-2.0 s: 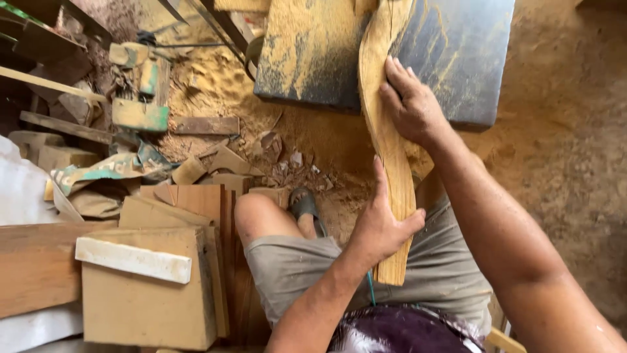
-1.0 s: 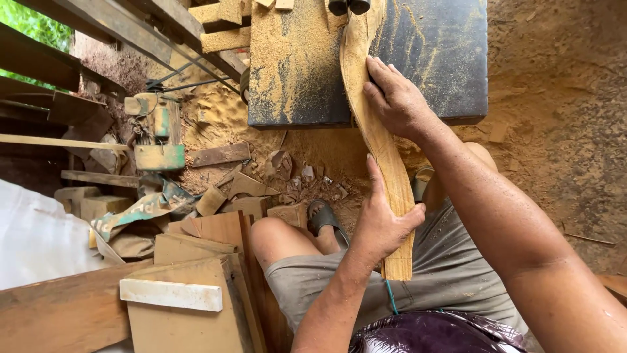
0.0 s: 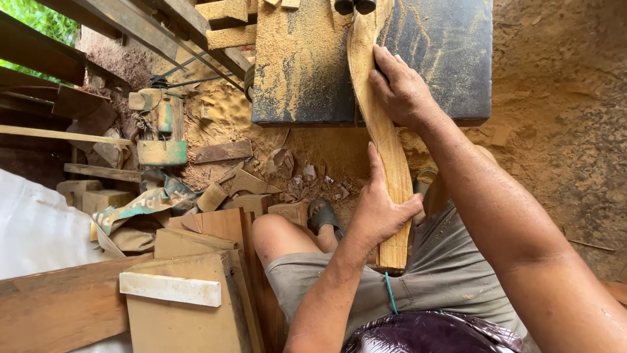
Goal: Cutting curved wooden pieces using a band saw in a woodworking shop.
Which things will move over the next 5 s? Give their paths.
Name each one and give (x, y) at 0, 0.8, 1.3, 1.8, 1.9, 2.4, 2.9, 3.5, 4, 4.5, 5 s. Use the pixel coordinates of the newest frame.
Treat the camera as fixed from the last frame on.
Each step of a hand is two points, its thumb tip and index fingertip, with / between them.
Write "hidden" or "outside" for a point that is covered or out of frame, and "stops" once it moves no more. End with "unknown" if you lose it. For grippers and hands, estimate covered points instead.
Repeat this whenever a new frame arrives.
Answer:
curved light wooden piece: (379, 126) (382, 130) (386, 132) (378, 130) (377, 128) (377, 125) (376, 121) (375, 118) stops
left hand: (421, 198)/(366, 143) (404, 245)/(367, 197) (399, 243)/(367, 192) (386, 245)/(356, 195) (387, 244)/(356, 193) (382, 239)/(355, 188) (375, 233)/(351, 182) (373, 225)/(343, 203) (369, 217)/(338, 194) (362, 218)/(332, 197) (362, 216)/(332, 194)
right hand: (372, 73)/(377, 44) (385, 101)/(390, 72) (387, 96)/(392, 68) (383, 99)/(389, 72) (383, 98)/(389, 71) (384, 93)/(392, 68) (385, 91)/(393, 66) (386, 88)/(390, 64) (386, 81)/(387, 57) (382, 84)/(394, 55) (386, 82)/(395, 54)

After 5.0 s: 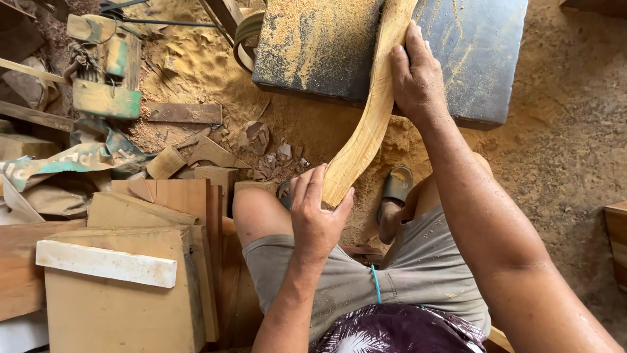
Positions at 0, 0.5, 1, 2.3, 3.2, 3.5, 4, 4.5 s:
left hand: (350, 192)/(323, 164) (355, 207)/(328, 179) (353, 204)/(327, 175) (348, 200)/(323, 168) (347, 196)/(317, 168) (349, 191)/(321, 165) (347, 184)/(320, 158) (348, 179)/(320, 152)
right hand: (398, 48)/(413, 19) (394, 63)/(408, 34) (398, 63)/(413, 34) (398, 83)/(418, 51) (401, 76)/(426, 48) (403, 76)/(424, 46) (405, 71)/(424, 43) (408, 66)/(428, 36)

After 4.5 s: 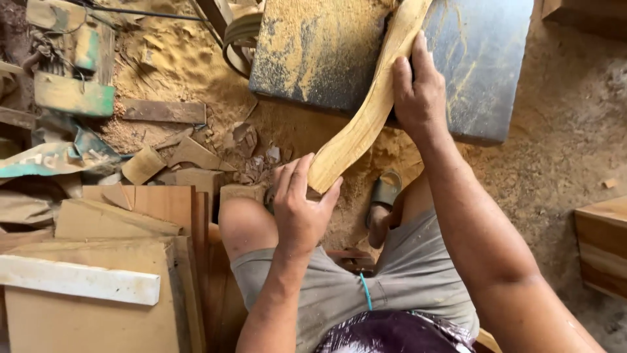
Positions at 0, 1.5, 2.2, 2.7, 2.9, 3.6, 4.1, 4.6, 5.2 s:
curved light wooden piece: (385, 78) (389, 78) (392, 71) (389, 74) (390, 66) (389, 70) (384, 73) (386, 74) (391, 73)
left hand: (339, 181)/(310, 153) (337, 190)/(308, 164) (339, 181)/(310, 154) (338, 173)/(310, 146) (340, 166)/(312, 139) (338, 170)/(309, 143) (338, 167)/(309, 139) (342, 161)/(311, 131) (345, 160)/(317, 130)
right hand: (403, 60)/(424, 28) (397, 83)/(419, 44) (398, 73)/(422, 34) (398, 68)/(421, 30) (401, 60)/(426, 22) (400, 67)/(423, 27) (400, 62)/(423, 27) (403, 59)/(421, 22) (405, 53)/(410, 32)

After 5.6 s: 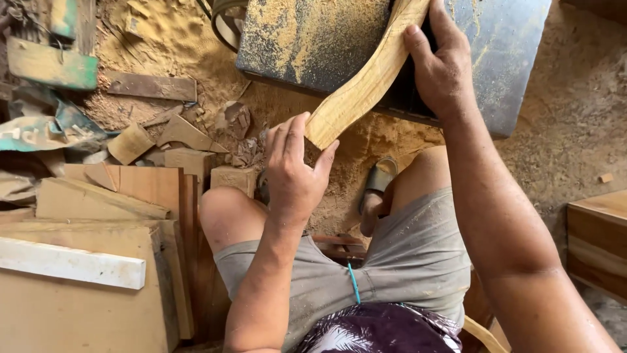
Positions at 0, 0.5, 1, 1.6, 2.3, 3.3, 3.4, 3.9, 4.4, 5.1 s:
curved light wooden piece: (393, 49) (388, 47) (391, 43) (391, 35) (393, 36) (398, 37) (399, 36) (397, 37) (397, 34) (403, 20)
left hand: (335, 145)/(305, 111) (335, 137)/(303, 104) (337, 134)/(306, 99) (336, 125)/(306, 91) (336, 121)/(302, 85) (344, 122)/(311, 85) (343, 121)/(310, 84) (341, 119)/(310, 80) (343, 113)/(311, 75) (346, 109)/(316, 70)
right hand: (411, 30)/outside (409, 21)/(411, 7) (410, 16)/outside (404, 15)/outside (395, 40)/outside (389, 76)/outside (390, 77)/outside (388, 72)/outside (390, 67)/outside (392, 56)/outside

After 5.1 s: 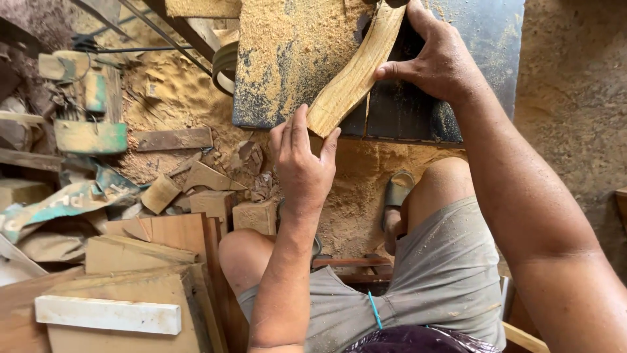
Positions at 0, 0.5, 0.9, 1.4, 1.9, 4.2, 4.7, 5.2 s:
curved light wooden piece: (377, 44) (373, 49) (376, 43) (376, 43) (377, 44) (351, 56) (346, 55) (344, 43)
left hand: (338, 133)/(302, 103) (340, 134)/(305, 106) (343, 130)/(308, 102) (348, 128)/(310, 100) (350, 124)/(313, 98) (352, 121)/(314, 101) (356, 115)/(319, 101) (357, 107)/(320, 100)
right hand: (374, 78)/(399, 3) (375, 76)/(391, 1) (376, 74)/outside (382, 72)/(392, 1) (384, 68)/(393, 9) unknown

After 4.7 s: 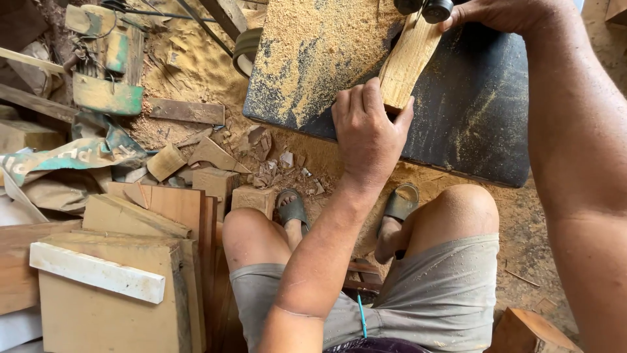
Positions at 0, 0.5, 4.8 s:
curved light wooden piece: (419, 35) (413, 22) hidden
left hand: (415, 102)/(381, 81) (416, 93)/(380, 81) (384, 160)/(371, 149)

